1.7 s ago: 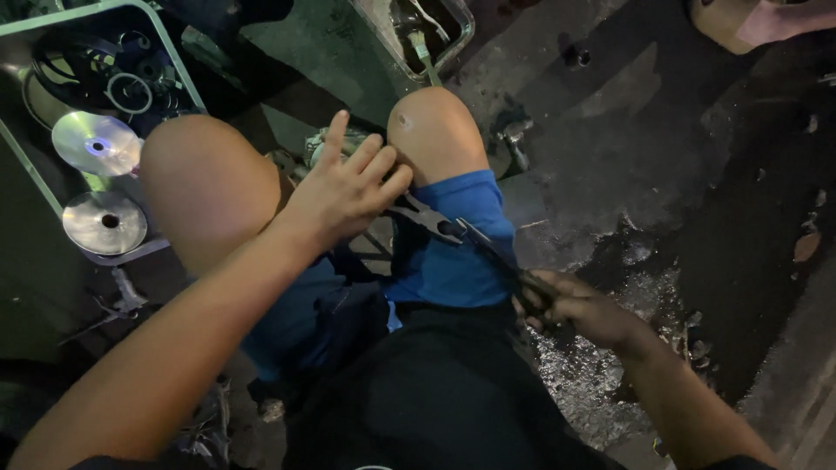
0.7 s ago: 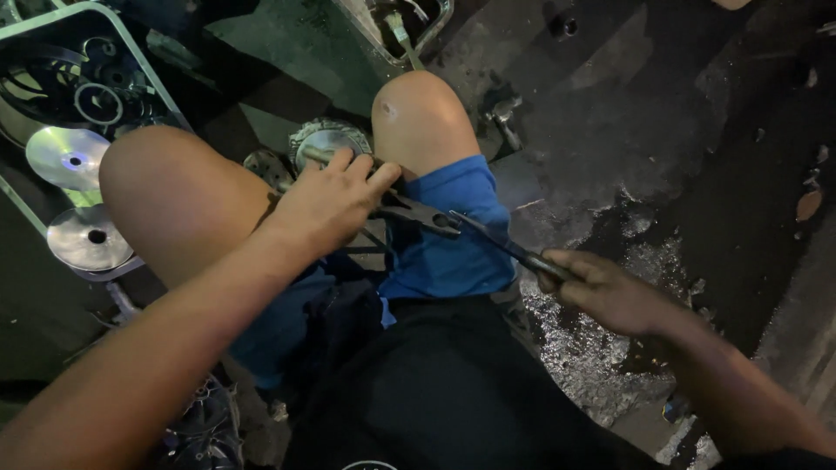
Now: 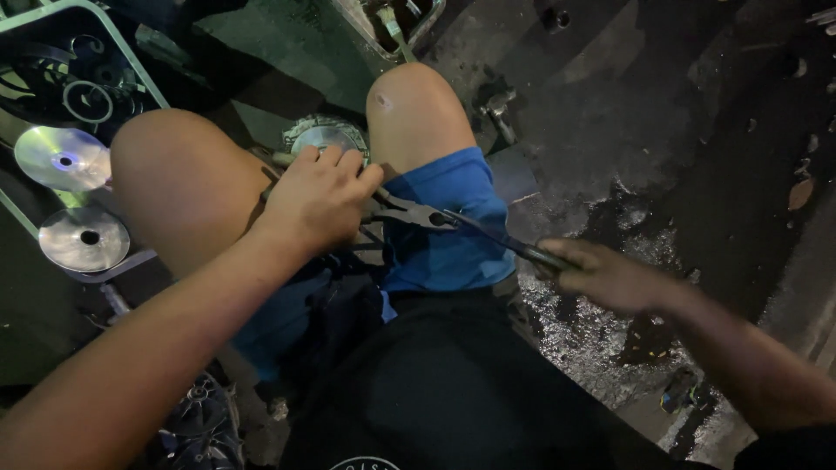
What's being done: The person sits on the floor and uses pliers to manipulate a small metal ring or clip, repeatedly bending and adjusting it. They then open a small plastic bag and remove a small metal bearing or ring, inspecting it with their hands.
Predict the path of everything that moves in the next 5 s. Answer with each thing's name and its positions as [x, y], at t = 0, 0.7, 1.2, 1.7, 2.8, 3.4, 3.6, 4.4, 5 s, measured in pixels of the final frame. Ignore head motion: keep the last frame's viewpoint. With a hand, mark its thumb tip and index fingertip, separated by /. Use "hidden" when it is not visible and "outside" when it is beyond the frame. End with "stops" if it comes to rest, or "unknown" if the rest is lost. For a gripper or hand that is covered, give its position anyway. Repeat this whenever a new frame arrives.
combination pliers with yellowish handles: [378, 201] [375, 202] [377, 202] [359, 200] [362, 216] [360, 214] [361, 212] [416, 277] [412, 276]
long-nose pliers: [515, 244] [508, 232] [506, 227] [518, 250] [516, 162] [514, 157] [526, 154] [565, 155] [527, 185]
small thin metal clip: [458, 221] [456, 216] [457, 213] [433, 218] [444, 222] [443, 220] [446, 217] [476, 205] [449, 241]
left hand: [352, 184]/[364, 181] [358, 185]/[360, 183] [359, 185]/[361, 185] [334, 196]/[352, 183] [332, 225]/[374, 193] [340, 220]/[385, 198] [343, 217]/[389, 198] [410, 312]/[412, 260] [433, 242]/[433, 233]
right hand: [562, 283]/[535, 245] [533, 275]/[537, 270] [523, 264]/[523, 254] [532, 298]/[514, 261] [460, 212]/[467, 188] [455, 218]/[461, 187] [461, 211]/[468, 177] [496, 218]/[506, 187] [460, 239]/[472, 209]

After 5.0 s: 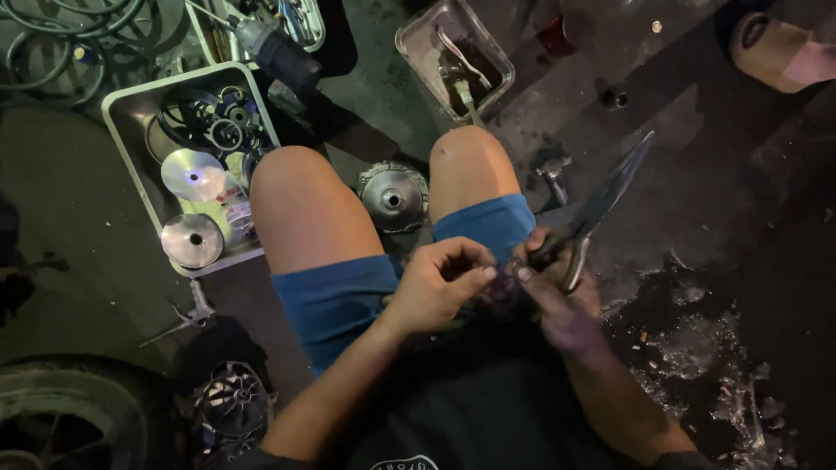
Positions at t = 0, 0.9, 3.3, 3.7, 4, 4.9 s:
long-nose pliers: [581, 228] [559, 249] [506, 205] [490, 209] stops
small clear plastic parts bag: [238, 213] [238, 213] [224, 215] [285, 248] [284, 287] [332, 306]
left hand: [493, 269]/[493, 262] [501, 228]/[498, 218] [221, 215]/[219, 215] [303, 257]/[289, 240] [296, 301]/[304, 291] [351, 290]/[348, 303]
right hand: [517, 269]/[529, 245] [543, 277]/[539, 269] [486, 214]/[481, 186] [325, 236]/[324, 226] [334, 250]/[343, 266] [387, 273]/[377, 268]

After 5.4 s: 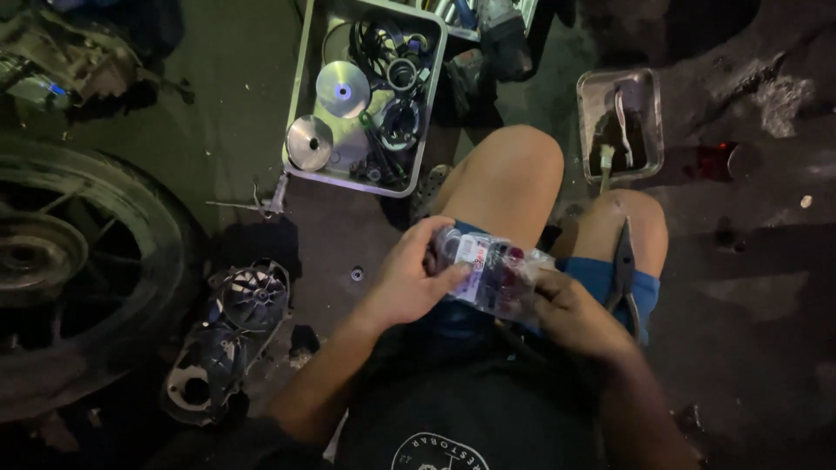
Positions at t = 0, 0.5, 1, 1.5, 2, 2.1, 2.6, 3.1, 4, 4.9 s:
small clear plastic parts bag: [494, 272] [506, 273] [526, 276] [541, 276] [390, 189] [374, 186] [371, 174] [366, 161] stops
small metal bearing: hidden hidden hidden hidden [582, 273] [566, 260] [566, 251] [581, 237] [542, 256] [527, 254]
left hand: [464, 269]/[449, 220] [463, 287]/[459, 206] [503, 279]/[494, 224] [512, 271]/[515, 232] [367, 167]/[367, 145] [354, 159]/[362, 144] [369, 131]/[365, 130] [357, 111]/[354, 109] [535, 219]/[549, 253] [537, 266]/[539, 248]
right hand: [521, 299]/[504, 302] [524, 299]/[520, 309] [521, 291]/[524, 311] [535, 308]/[544, 320] [587, 281]/[581, 269] [571, 265]/[572, 249] [564, 260]/[576, 237] [576, 245]/[593, 219] [552, 289]/[567, 255] [555, 300]/[551, 253]

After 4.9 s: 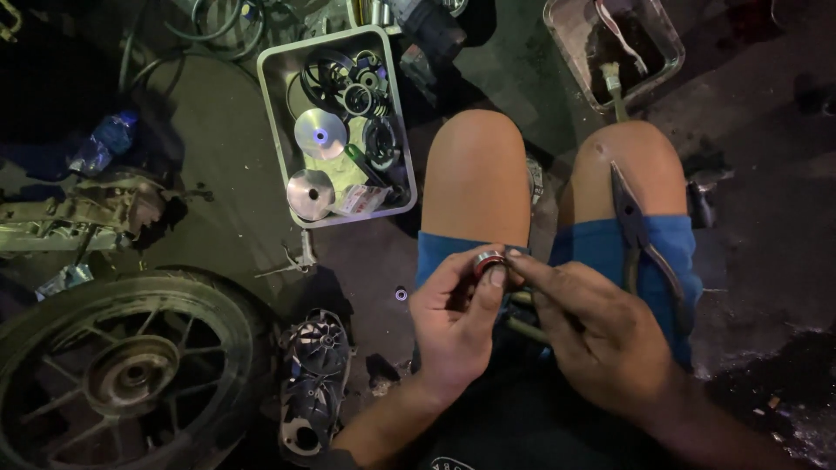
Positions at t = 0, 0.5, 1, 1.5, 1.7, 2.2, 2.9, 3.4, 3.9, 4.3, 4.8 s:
small metal bearing: [490, 264] [493, 266] [496, 270] [503, 263] [497, 260] [493, 257] [488, 273] [496, 277] [500, 280] [496, 277] [488, 253]
red bearing seal ring: hidden hidden hidden hidden hidden hidden hidden hidden [500, 279] [520, 254] [576, 202]
left hand: [501, 274]/[502, 252] [501, 275]/[505, 253] [506, 277]/[509, 255] [510, 273]/[511, 250] [508, 270]/[504, 246] [505, 267]/[498, 243] [486, 288]/[494, 256] [495, 292]/[497, 264] [493, 287]/[494, 265] [495, 281]/[497, 257] [497, 271]/[485, 232]
right hand: [537, 301]/[513, 254] [544, 304]/[517, 258] [547, 304]/[520, 260] [547, 291]/[513, 256] [538, 292]/[511, 251] [528, 291]/[515, 247] [528, 302]/[508, 256] [531, 302]/[512, 265] [530, 301]/[514, 270] [535, 285]/[519, 258] [584, 226]/[580, 202]

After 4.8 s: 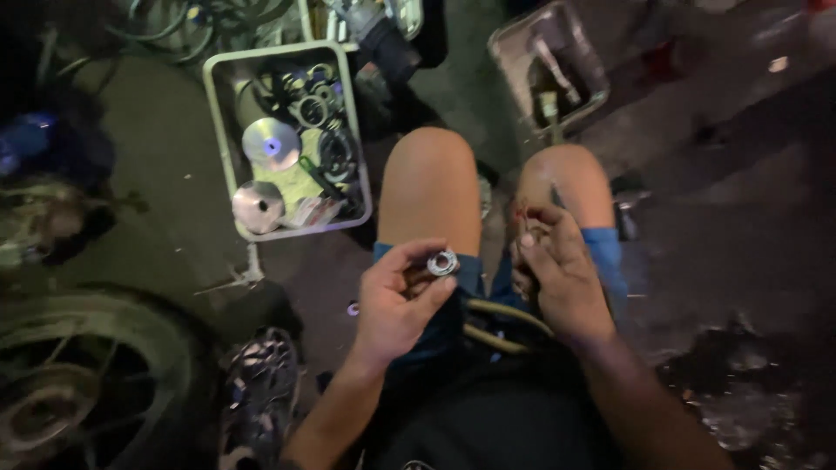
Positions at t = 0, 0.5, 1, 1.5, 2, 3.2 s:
combination pliers with yellowish handles: [489, 324] [489, 324] [489, 324] [489, 324] [491, 334] [488, 137]
long-nose pliers: [570, 222] [570, 222] [570, 222] [597, 262] hidden hidden
small metal bearing: [443, 262] [434, 271] [447, 276] [521, 289] [423, 271] [307, 325]
red bearing seal ring: [522, 215] [818, 162] [758, 228] [724, 266] [724, 266] hidden
left hand: [452, 280]/[440, 242] [443, 288]/[435, 260] [454, 295]/[447, 263] [526, 311]/[527, 275] [439, 282]/[417, 263] [325, 338]/[306, 311]
right hand: [529, 237]/[526, 215] [813, 169]/[822, 178] [776, 249]/[789, 259] [558, 289]/[595, 248] [538, 356]/[544, 314] [470, 149]/[508, 124]

